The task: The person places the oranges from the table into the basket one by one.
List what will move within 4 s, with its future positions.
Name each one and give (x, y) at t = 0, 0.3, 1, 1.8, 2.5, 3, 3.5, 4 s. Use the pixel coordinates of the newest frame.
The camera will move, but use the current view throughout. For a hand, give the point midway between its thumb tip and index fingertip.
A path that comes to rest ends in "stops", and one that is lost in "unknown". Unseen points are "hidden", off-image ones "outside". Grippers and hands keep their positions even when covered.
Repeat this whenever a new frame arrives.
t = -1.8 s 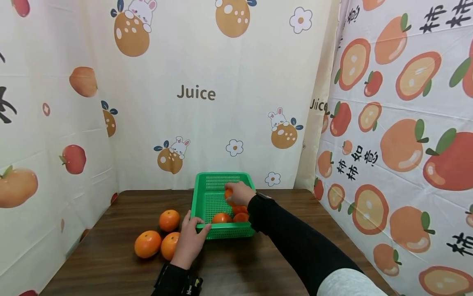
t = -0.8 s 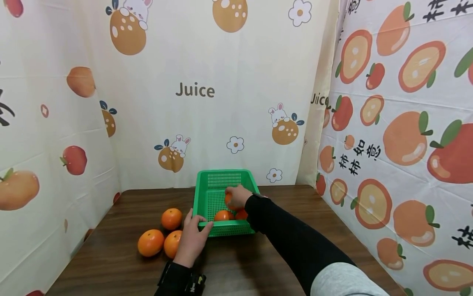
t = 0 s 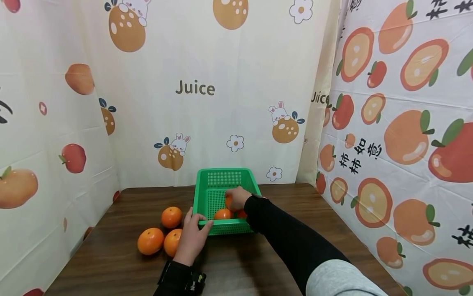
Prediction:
left hand: (209, 224) (208, 224) (209, 225) (209, 225) (209, 225) (209, 225) (210, 225) (189, 226)
right hand: (227, 204) (227, 205) (227, 210) (230, 205) (252, 195) (254, 203) (256, 207) (257, 207)

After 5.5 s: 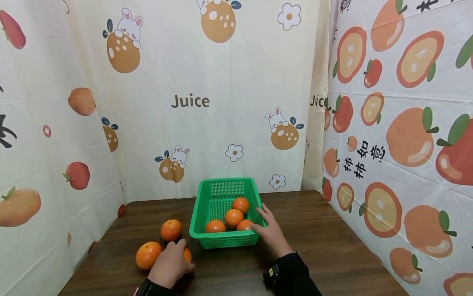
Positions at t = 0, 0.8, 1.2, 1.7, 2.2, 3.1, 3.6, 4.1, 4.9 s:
orange: (179, 257) (173, 240) (175, 230) (184, 222) (193, 214) (206, 210) (207, 208) (210, 207) (213, 207)
left hand: (189, 259) (182, 241) (183, 232) (191, 224) (201, 214) (214, 211) (216, 211) (215, 212) (218, 209)

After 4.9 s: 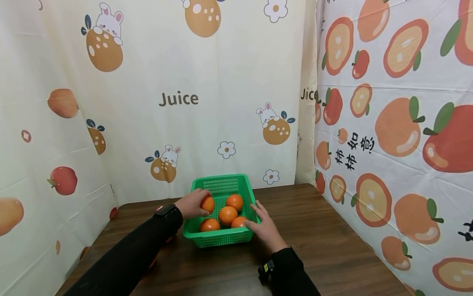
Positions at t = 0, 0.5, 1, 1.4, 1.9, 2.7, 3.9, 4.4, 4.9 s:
orange: (206, 206) (209, 208) (210, 210) (210, 210) (210, 211) stops
left hand: (211, 207) (214, 213) (213, 215) (213, 215) (213, 215) (210, 216) (206, 209) (194, 217) (191, 226)

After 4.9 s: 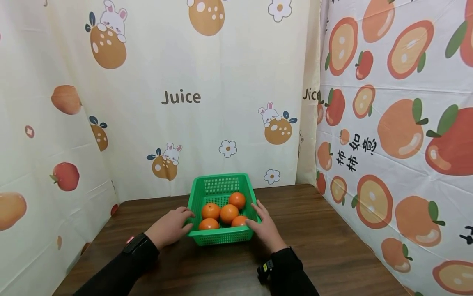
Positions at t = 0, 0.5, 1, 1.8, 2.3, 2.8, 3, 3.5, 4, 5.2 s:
left hand: (192, 224) (190, 226) (189, 229) (169, 230) (162, 239) unknown

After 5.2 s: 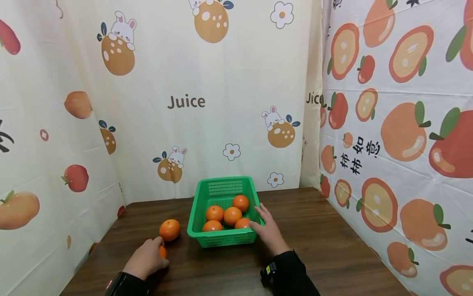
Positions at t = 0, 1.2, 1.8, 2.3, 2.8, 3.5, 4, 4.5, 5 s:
orange: (154, 252) (164, 227) (172, 214) (175, 214) (179, 212) (186, 208) (194, 206) (198, 202) (201, 199)
left hand: (163, 258) (172, 229) (180, 215) (183, 215) (187, 212) (194, 209) (201, 206) (206, 201) (209, 198)

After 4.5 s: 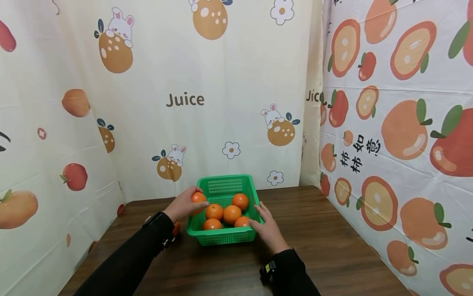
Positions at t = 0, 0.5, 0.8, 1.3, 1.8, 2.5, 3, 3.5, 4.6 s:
orange: (197, 201) (200, 198) (200, 196) (201, 196) (202, 195) (205, 194) (206, 192) stops
left hand: (205, 200) (208, 197) (208, 196) (208, 195) (209, 195) (210, 196) (211, 194) (212, 193) (211, 197)

